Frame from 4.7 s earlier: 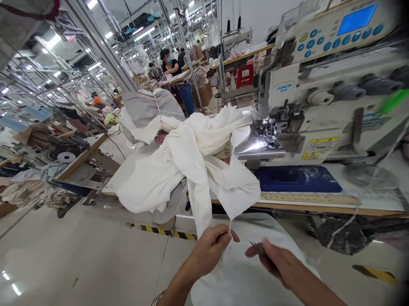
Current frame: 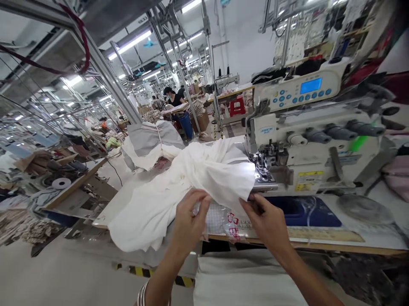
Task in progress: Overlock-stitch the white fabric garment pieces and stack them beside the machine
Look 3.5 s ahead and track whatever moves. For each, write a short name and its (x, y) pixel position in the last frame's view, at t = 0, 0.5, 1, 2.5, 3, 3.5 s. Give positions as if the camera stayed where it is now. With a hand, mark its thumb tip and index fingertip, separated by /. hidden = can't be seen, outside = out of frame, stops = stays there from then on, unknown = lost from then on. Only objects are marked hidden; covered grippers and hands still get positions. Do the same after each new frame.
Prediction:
thread snips: (254, 205) (261, 246) (270, 301) hidden (295, 252) (271, 289)
white fabric piece: (220, 178) (203, 253) (209, 271) outside outside outside
white fabric piece: hidden (238, 223) (238, 223) (238, 223) (238, 223) (223, 273)
left hand: (210, 196)/(214, 203) (246, 277)/(237, 305) (243, 279)/(252, 300) outside (206, 249)/(208, 259) (239, 242)/(236, 253)

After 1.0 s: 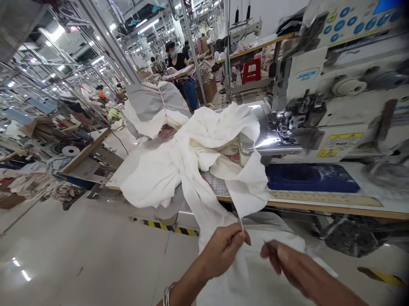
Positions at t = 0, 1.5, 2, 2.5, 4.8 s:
thread snips: (270, 249) hidden (302, 213) (276, 240) hidden
white fabric piece: (214, 225) outside (254, 260) (254, 260) hidden
white fabric piece: (249, 185) (249, 185) (249, 185) (229, 226) (274, 275)
left hand: (247, 232)/(252, 247) (142, 284)/(146, 284) (212, 208)/(213, 216) (248, 201)/(244, 211) (196, 226)/(199, 227)

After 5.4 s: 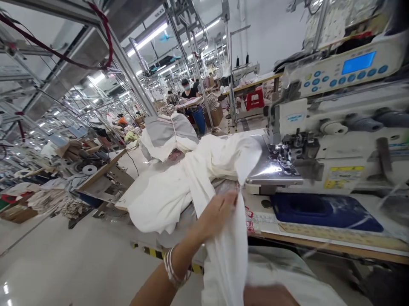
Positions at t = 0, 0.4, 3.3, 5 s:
white fabric piece: (225, 247) (212, 240) outside hidden
white fabric piece: hidden (236, 182) (219, 239) outside
left hand: (235, 192)/(244, 209) (228, 254)/(230, 268) (234, 263)/(235, 282) outside
right hand: outside (263, 271)/(252, 285) (267, 262)/(264, 284) unknown

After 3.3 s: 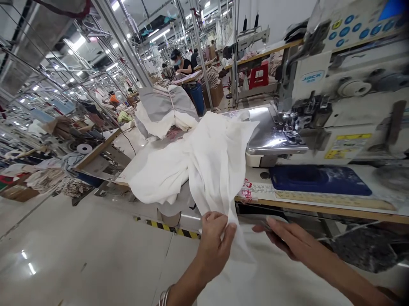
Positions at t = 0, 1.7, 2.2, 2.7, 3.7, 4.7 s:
thread snips: (268, 228) hidden (269, 195) hidden hidden hidden
white fabric piece: (219, 204) outside (253, 259) (253, 259) (253, 259) hidden
white fabric piece: hidden (232, 157) (232, 157) (232, 157) (217, 219) (256, 272)
left hand: (232, 222)/(231, 237) (191, 274)/(187, 274) (216, 209)/(219, 214) (225, 189)/(230, 182) (245, 236)/(245, 242) (266, 280)/(262, 247)

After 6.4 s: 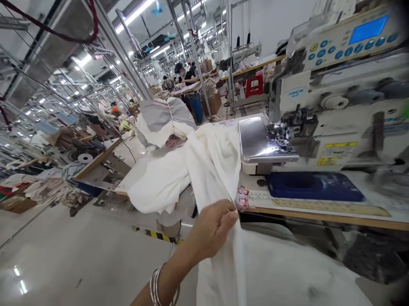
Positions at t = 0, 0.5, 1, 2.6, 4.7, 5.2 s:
thread snips: hidden (253, 239) (250, 233) (350, 245) hidden hidden
white fabric piece: (220, 221) (220, 228) (217, 231) (277, 286) (232, 304) (232, 304)
white fabric piece: hidden hidden (231, 178) (231, 178) (244, 263) (256, 268)
left hand: (231, 209)/(235, 222) (238, 240)/(242, 260) (244, 248)/(231, 263) (203, 236)/(207, 227) (193, 241)/(206, 242) unknown

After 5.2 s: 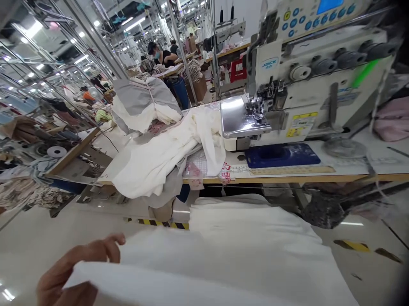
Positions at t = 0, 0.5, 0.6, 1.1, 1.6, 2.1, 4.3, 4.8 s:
thread snips: hidden (283, 190) (235, 172) (233, 176) (232, 181) (229, 187) hidden hidden
white fabric piece: (235, 226) (243, 229) (228, 226) (228, 226) (228, 226) (228, 226) hidden hidden
white fabric piece: (212, 146) (212, 146) (212, 146) (202, 182) (212, 213) (206, 206) (228, 225) (228, 225)
white fabric piece: hidden hidden hidden hidden (207, 141) (207, 141) (207, 141) (201, 181)

